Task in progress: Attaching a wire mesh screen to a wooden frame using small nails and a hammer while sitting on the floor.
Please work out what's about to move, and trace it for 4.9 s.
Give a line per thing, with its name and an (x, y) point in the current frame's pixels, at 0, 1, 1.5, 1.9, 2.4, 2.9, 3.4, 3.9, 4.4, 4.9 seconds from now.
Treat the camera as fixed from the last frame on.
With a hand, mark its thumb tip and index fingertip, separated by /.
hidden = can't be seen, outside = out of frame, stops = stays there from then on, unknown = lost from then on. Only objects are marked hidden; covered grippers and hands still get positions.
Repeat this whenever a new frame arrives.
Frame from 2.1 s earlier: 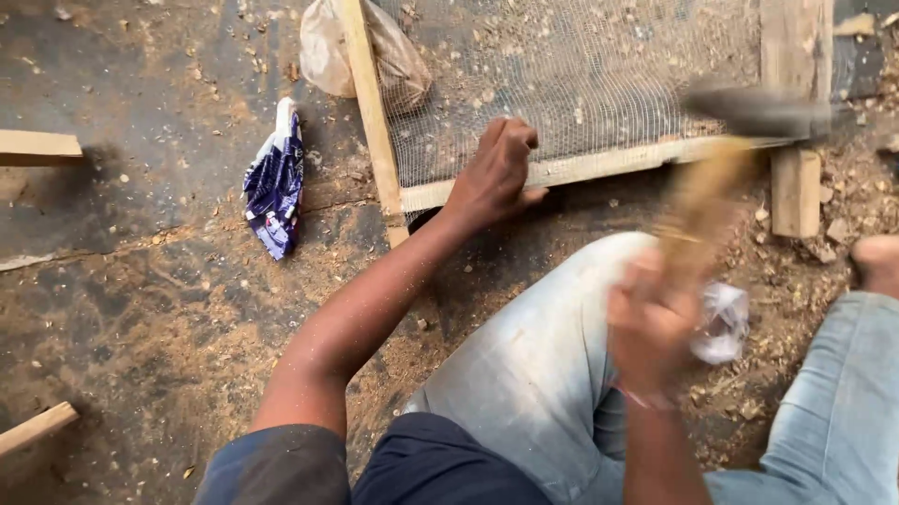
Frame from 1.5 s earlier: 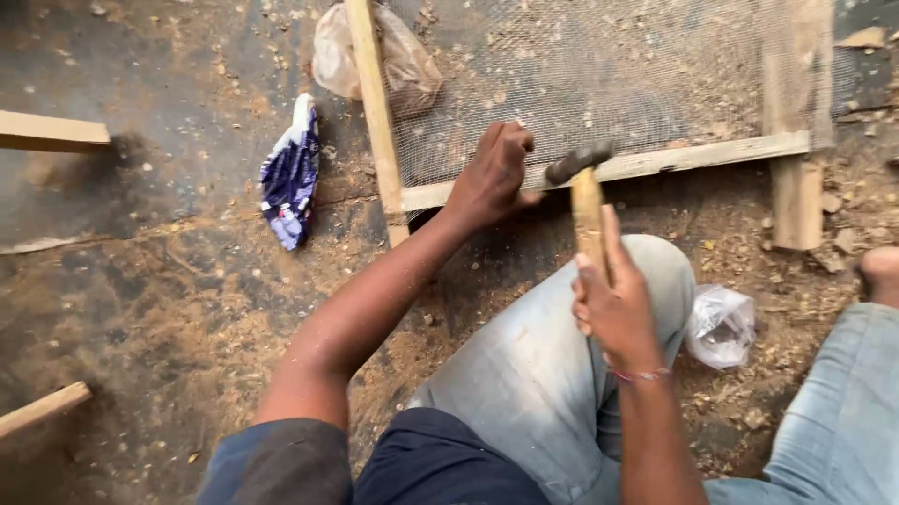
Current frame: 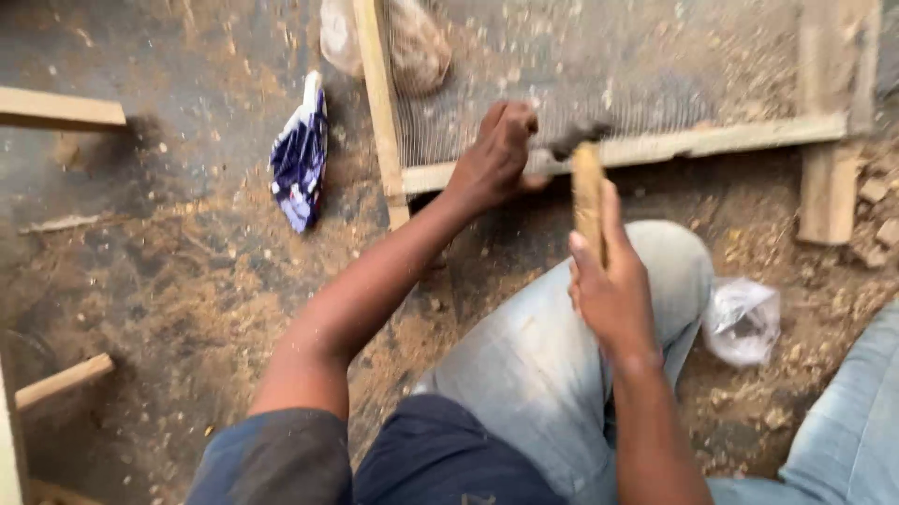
hammer with wooden handle: (589, 199) (830, 329) (848, 344) outside outside outside (851, 354) (824, 345) (812, 339) (807, 343)
wooden frame with wire mesh: (604, 56) (619, 45) (659, 46) (646, 62) stops
left hand: (551, 173)/(532, 126) (422, 231)/(374, 186) (488, 236)/(458, 192) (738, 341)/(737, 336) (718, 302)/(711, 297) (720, 263)/(755, 249) (511, 159)/(516, 149) (517, 164)/(519, 159) (527, 175)/(529, 166) (529, 180)/(514, 177)
right hand: (572, 238)/(609, 183) (807, 374)/(846, 322) (827, 387)/(861, 339) outside outside (879, 398)/outside (832, 385)/(866, 346) (805, 376)/(840, 332) (795, 371)/(824, 333) (790, 375)/(820, 333)

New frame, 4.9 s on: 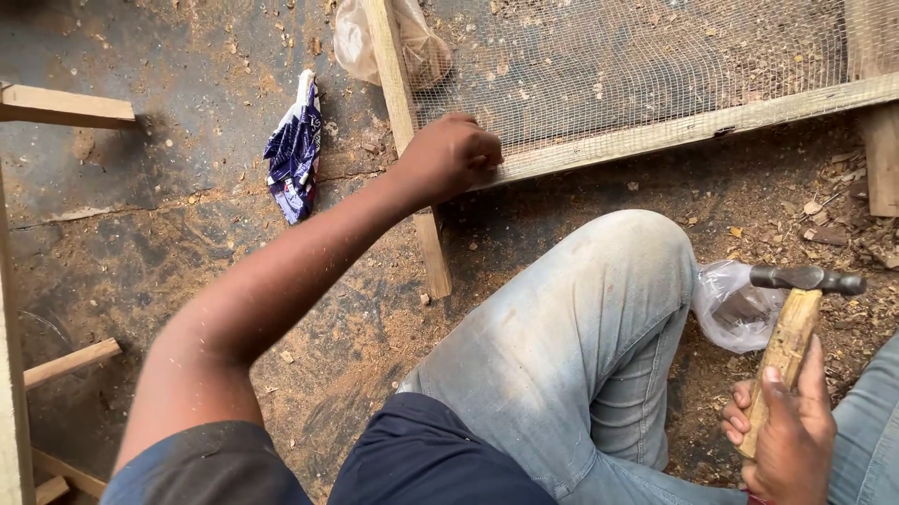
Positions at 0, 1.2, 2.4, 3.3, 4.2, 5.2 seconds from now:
hammer with wooden handle: (791, 339) (549, 205) (506, 223) (489, 218) (486, 224) (491, 230)
left hand: (497, 170)/(482, 167) (488, 182)/(492, 166) (482, 197)/(462, 143) (479, 194)/(453, 149) (481, 198)/(452, 152) (427, 155)/(432, 134)
right hand: (769, 373)/(808, 329) (530, 264)/(573, 204) (499, 270)/(540, 216) (485, 257)/(518, 203) (484, 271)/(511, 225) (496, 275)/(521, 210)

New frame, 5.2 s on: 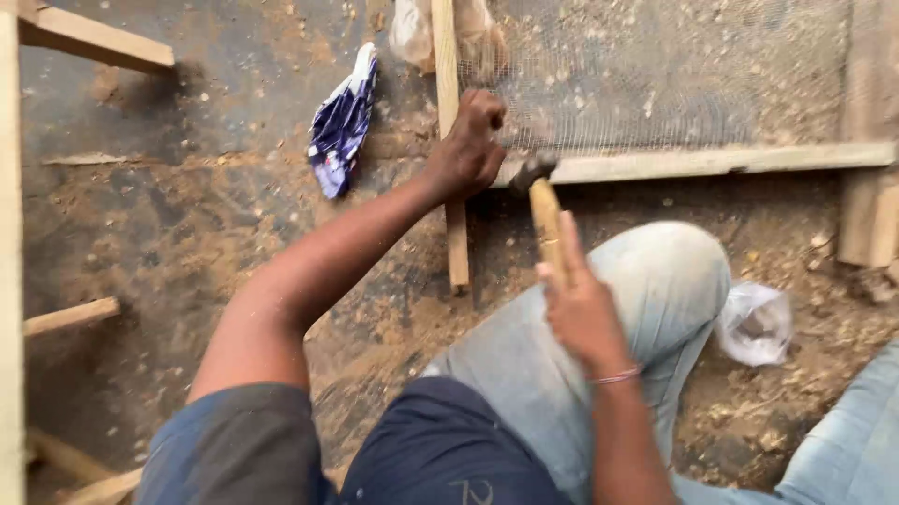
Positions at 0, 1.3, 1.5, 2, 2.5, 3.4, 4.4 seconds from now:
hammer with wooden handle: (546, 222) (675, 346) (679, 344) (662, 348) (671, 331) (685, 327) (538, 193)
left hand: (483, 142)/(497, 121) (725, 313)/(729, 300) (725, 314)/(726, 303) (751, 343)/(741, 316) (685, 208)/(707, 194) (488, 164)/(491, 163) (475, 171)/(458, 142)
right hand: (546, 266)/(578, 206) (670, 379)/(675, 318) (675, 377)/(678, 318) (661, 382)/(669, 327) (668, 384)/(675, 325) (682, 370)/(695, 317) (528, 252)/(559, 185)

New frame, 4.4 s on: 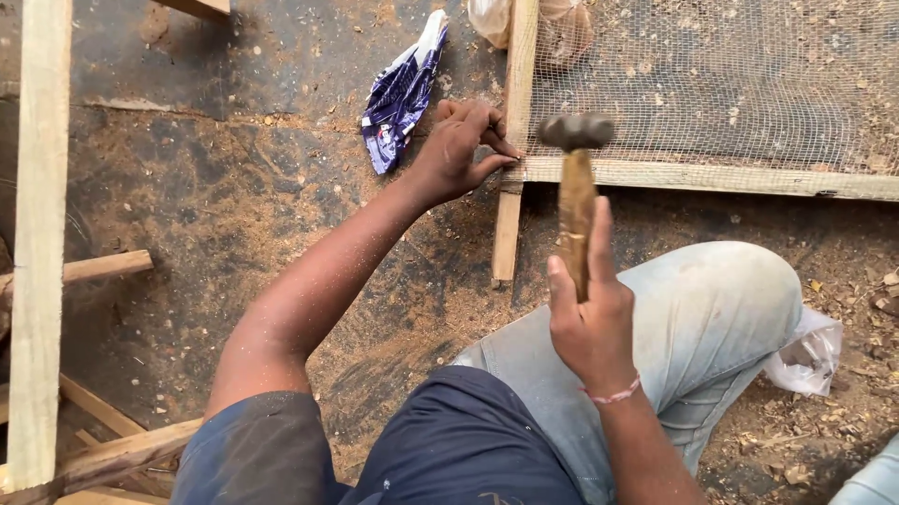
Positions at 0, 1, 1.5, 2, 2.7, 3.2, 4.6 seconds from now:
hammer with wooden handle: (576, 203) (557, 222) (649, 256) (745, 306) (576, 199) (601, 206) outside
wooden frame with wire mesh: (709, 77) (709, 77) (709, 77) (709, 77) (709, 77) (709, 77) outside
left hand: (510, 161)/(497, 129) (547, 114)/(491, 72) (521, 116)/(505, 116) (522, 114)/(509, 117) (521, 110)/(510, 113) (524, 113)/(512, 118) (509, 271)/(487, 231)
right hand: (554, 264)/(601, 199) (537, 277)/(583, 220) (576, 311)/(659, 257) (582, 316)/(618, 286) (560, 253)/(597, 192) (564, 268)/(628, 210) outside

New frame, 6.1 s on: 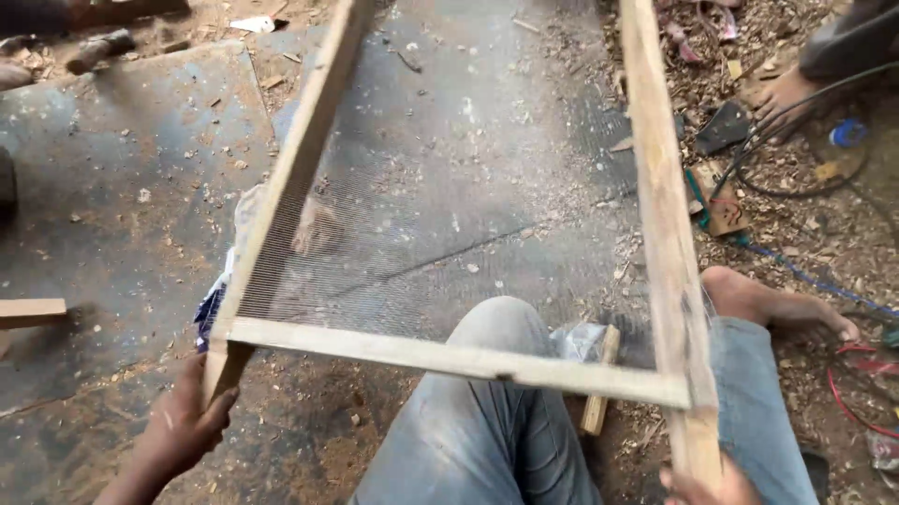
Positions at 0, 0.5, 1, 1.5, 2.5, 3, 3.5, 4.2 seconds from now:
hammer with wooden handle: (603, 372) (603, 372) (603, 372) (603, 372) (596, 369) (635, 352) (648, 353) (648, 353)
wooden frame with wire mesh: (478, 175) (482, 220) (424, 179) (348, 182) (349, 195) (337, 224) stops
left hand: (237, 386)/(210, 355) (198, 385)/(181, 347) (167, 239)/(155, 240) (304, 445)/(290, 423) (398, 293)/(383, 256) (430, 316)/(408, 271) (431, 312)/(420, 268) (412, 320)/(410, 289)

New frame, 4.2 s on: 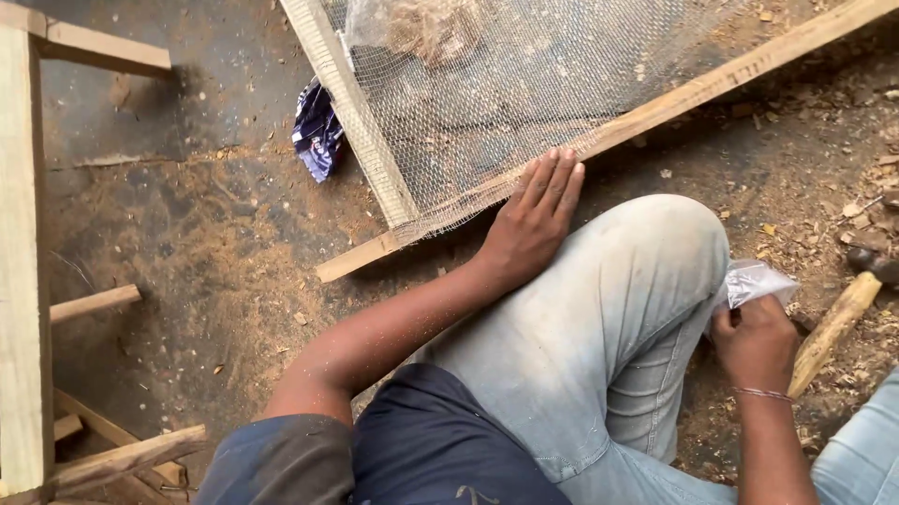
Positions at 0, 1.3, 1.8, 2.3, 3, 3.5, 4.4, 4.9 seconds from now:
left hand: (560, 206)/(575, 164) (535, 195)/(534, 145) (537, 192)/(526, 149) (535, 185)/(509, 165) (524, 181)/(503, 154) (513, 185)/(493, 156) (452, 216)/(444, 195) (481, 194)/(468, 184)
right hand: (720, 303)/(733, 296) (712, 314)/(722, 302) (721, 311)/(728, 297) (778, 276)/(790, 249) (524, 154)/(522, 142) (513, 154)/(511, 143) (492, 169)/(489, 163) (491, 173)/(487, 168)

